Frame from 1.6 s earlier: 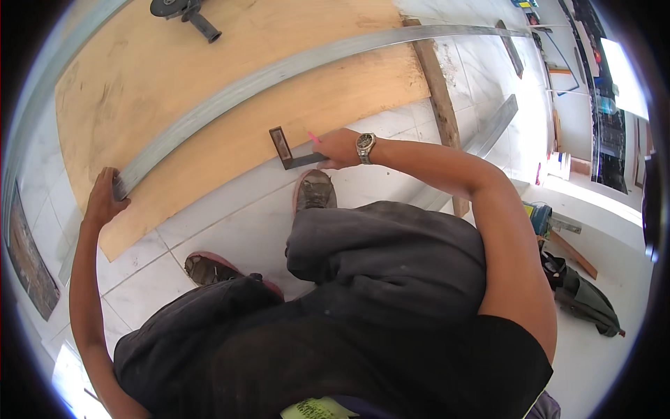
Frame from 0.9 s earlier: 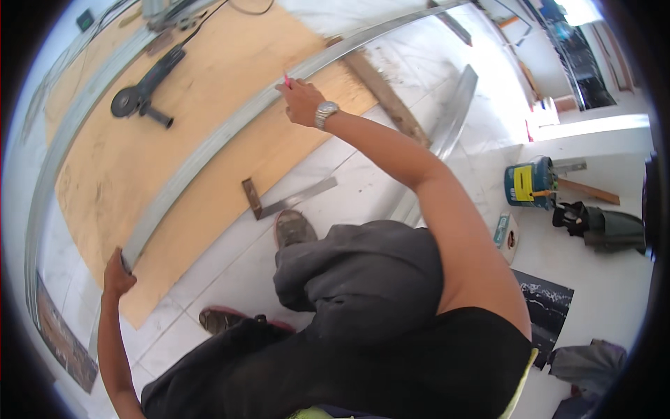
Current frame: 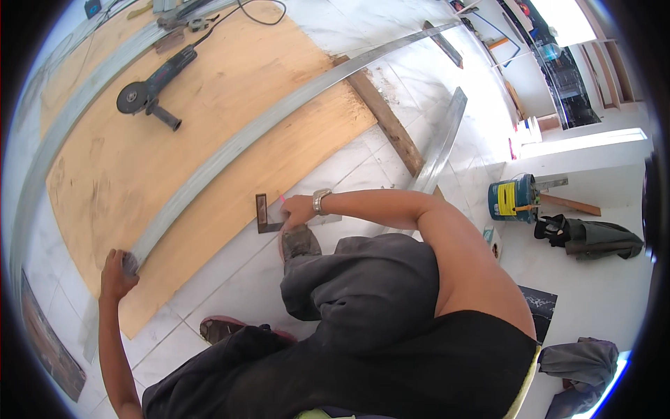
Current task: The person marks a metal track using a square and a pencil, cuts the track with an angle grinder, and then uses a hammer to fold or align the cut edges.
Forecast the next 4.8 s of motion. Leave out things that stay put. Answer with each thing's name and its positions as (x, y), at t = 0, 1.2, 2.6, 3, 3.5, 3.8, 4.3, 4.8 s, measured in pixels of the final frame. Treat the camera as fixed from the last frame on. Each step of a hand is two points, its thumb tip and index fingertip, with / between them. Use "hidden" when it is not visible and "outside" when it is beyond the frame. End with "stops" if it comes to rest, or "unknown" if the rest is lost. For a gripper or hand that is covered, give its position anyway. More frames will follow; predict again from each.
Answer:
long silver metal track: (262, 124) (265, 125) (265, 125) (265, 125) (265, 125) (311, 91) (313, 87) (306, 86)
try square with steel blade: (276, 226) (247, 206) (267, 133) (254, 135) (247, 139) (265, 154) (262, 162) (265, 151)
pink pencil: (283, 199) (265, 183) (385, 88) (386, 79) (331, 25) (377, 54) (377, 95) (389, 107)
small metal offcut: hidden hidden (374, 103) (376, 95) (323, 46) (311, 31) stops
small metal offcut: hidden hidden (376, 96) (379, 88) (326, 52) (325, 39) stops
left hand: (134, 274)/(125, 252) (240, 222)/(241, 209) (242, 114)/(247, 105) (226, 124)/(221, 120) (221, 127)/(214, 122) (240, 141)/(236, 128) (248, 144)/(243, 126) (248, 134)/(242, 118)
right hand: (285, 226)/(289, 218) (261, 205)/(271, 220) (372, 98)/(373, 92) (375, 87)/(375, 87) (323, 41)/(325, 38) (359, 59)/(360, 58) (359, 111)/(369, 99) (371, 124)/(379, 108)

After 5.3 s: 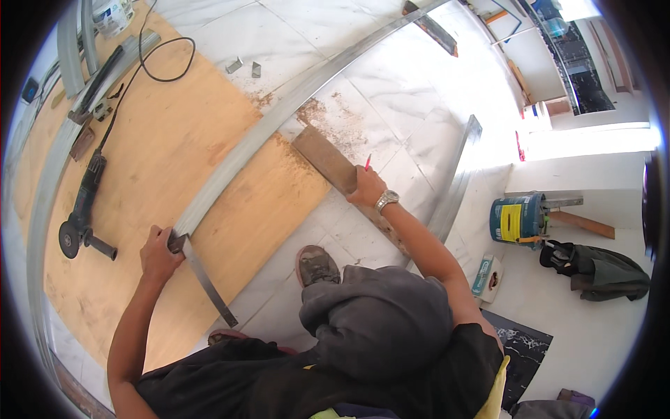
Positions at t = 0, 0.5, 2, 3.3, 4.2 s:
long silver metal track: (246, 149) (222, 170) stops
try square with steel blade: (200, 272) (187, 224) (226, 203) stops
pink pencil: (367, 163) (370, 152) (271, 206) (226, 184) (219, 181)
long brown wooden plank: (358, 191) (356, 186) (340, 192) stops
left hand: (182, 248)/(171, 230) (153, 211)/(148, 193) (186, 187)/(184, 178) (192, 186)/(186, 176) (192, 186)/(186, 177)
right hand: (351, 194)/(360, 172) (350, 185)/(358, 160) (274, 224)/(266, 218) (233, 186)/(227, 182) (221, 181)/(220, 180)

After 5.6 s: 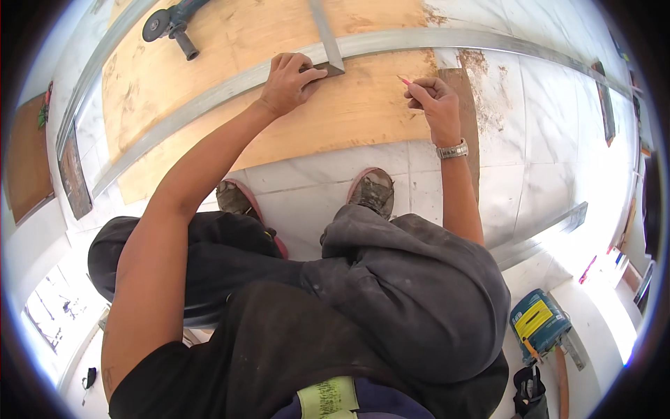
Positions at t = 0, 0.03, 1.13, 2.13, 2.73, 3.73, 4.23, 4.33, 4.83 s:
long silver metal track: (358, 43) (358, 43) (358, 43) (358, 43) (343, 49) (324, 40) (330, 38) (325, 39) (323, 39)
try square with steel blade: (328, 40) (327, 40) (329, 37) (326, 39) (308, 130) stops
pink pencil: (407, 83) (405, 81) (349, 61) (393, 77) hidden (407, 17) (407, 14) stops
left hand: (318, 77)/(324, 70) (318, 78)/(324, 70) (320, 76)/(326, 68) (314, 81)/(321, 72) (234, 130)/(248, 104) (182, 108)/(181, 92) (186, 99)/(179, 91) (186, 99)/(181, 89) (270, 162)/(290, 138)
right hand: (414, 82)/(414, 81) (411, 80)/(410, 81) (352, 62)/(351, 59) (393, 75)/(400, 73) (409, 50)/(398, 37) (411, 38)/(406, 19) (403, 26)/(404, 27) (402, 29)/(402, 25) (414, 32)/(404, 15)

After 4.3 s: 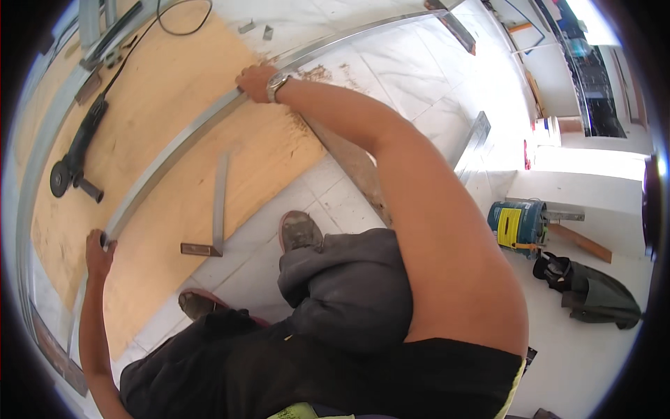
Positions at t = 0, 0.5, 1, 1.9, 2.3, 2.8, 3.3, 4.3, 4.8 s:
try square with steel blade: (219, 213) (218, 218) (196, 171) (213, 151) (213, 152) (214, 151) (214, 150) (146, 94) (179, 118)
pink pencil: (246, 71) (245, 69) (251, 67) (224, 86) (206, 120) (207, 122) (203, 122) (257, 52) (243, 88)
left hand: (112, 241)/(103, 234) (206, 259)/(210, 230) (142, 165)/(147, 159) (174, 123)/(174, 120) (175, 122)/(176, 118) (175, 122)/(176, 117) (175, 122)/(177, 118) (124, 127)/(129, 128) (188, 149)/(185, 140)
right hand: (248, 87)/(247, 83) (259, 83)/(245, 74) (260, 81)/(253, 76) (225, 88)/(219, 84) (205, 118)/(204, 113) (205, 121)/(207, 115) (202, 123)/(205, 118) (254, 50)/(253, 53) (242, 85)/(240, 87)

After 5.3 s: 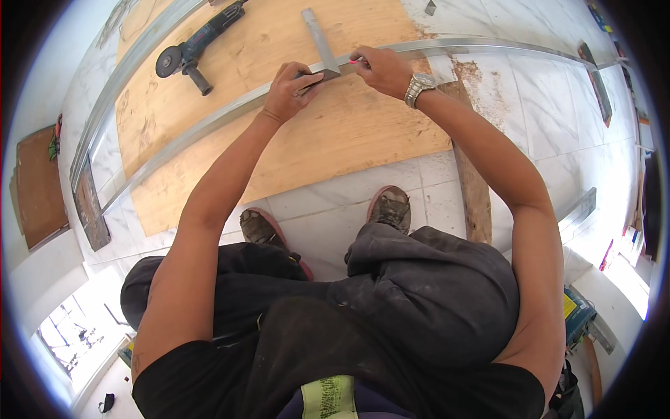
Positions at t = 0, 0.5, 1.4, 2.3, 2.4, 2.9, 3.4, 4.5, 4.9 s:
long silver metal track: (345, 63) (345, 63) (345, 63) (328, 68) (332, 68) (342, 64) (332, 53) (338, 65) (338, 65)
try square with steel blade: (323, 48) (323, 48) (324, 48) (327, 143) (327, 143) (327, 143) (327, 143) (332, 147) (330, 33)
pink pencil: (356, 62) (345, 65) (340, 65) hidden hidden hidden hidden (417, 22) (450, 22)
left hand: (320, 83)/(323, 73) (320, 83)/(323, 72) (319, 84)/(324, 73) (218, 134)/(223, 101) (217, 129)/(216, 113) (211, 127)/(211, 113) (195, 110)/(197, 97) (286, 165)/(292, 156) (261, 1)/(264, 15)
right hand: (359, 61)/(357, 56) (346, 64)/(348, 60) (343, 62)/(346, 62) (397, 52)/(395, 48) (396, 55)/(393, 48) (402, 62)/(396, 46) (405, 49)/(399, 36) (417, 27)/(411, 26) (455, 24)/(449, 17)

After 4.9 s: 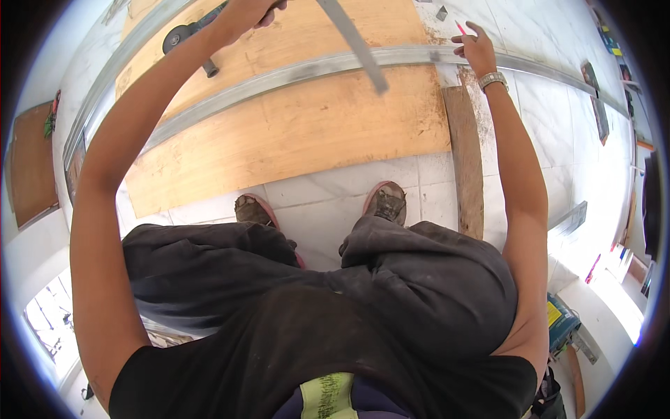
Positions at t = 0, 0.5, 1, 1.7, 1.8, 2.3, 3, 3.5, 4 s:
try square with steel blade: (345, 26) (345, 85) (344, 86) (346, 86) (345, 87) (346, 87) (345, 67) (344, 53) (330, 44)
pink pencil: (461, 29) (385, 51) (355, 69) (354, 72) (355, 72) (353, 72) (351, 60) (378, 42) (399, 48)
left hand: outside/(282, 2) (320, 44)/(320, 43) stops
right hand: (465, 32)/(460, 24) (388, 51)/(386, 45) (359, 71)/(359, 67) (356, 73)/(359, 70) (355, 74)/(358, 70) (355, 73)/(359, 72) (351, 62)/(355, 61) (379, 41)/(378, 40) (406, 47)/(404, 49)

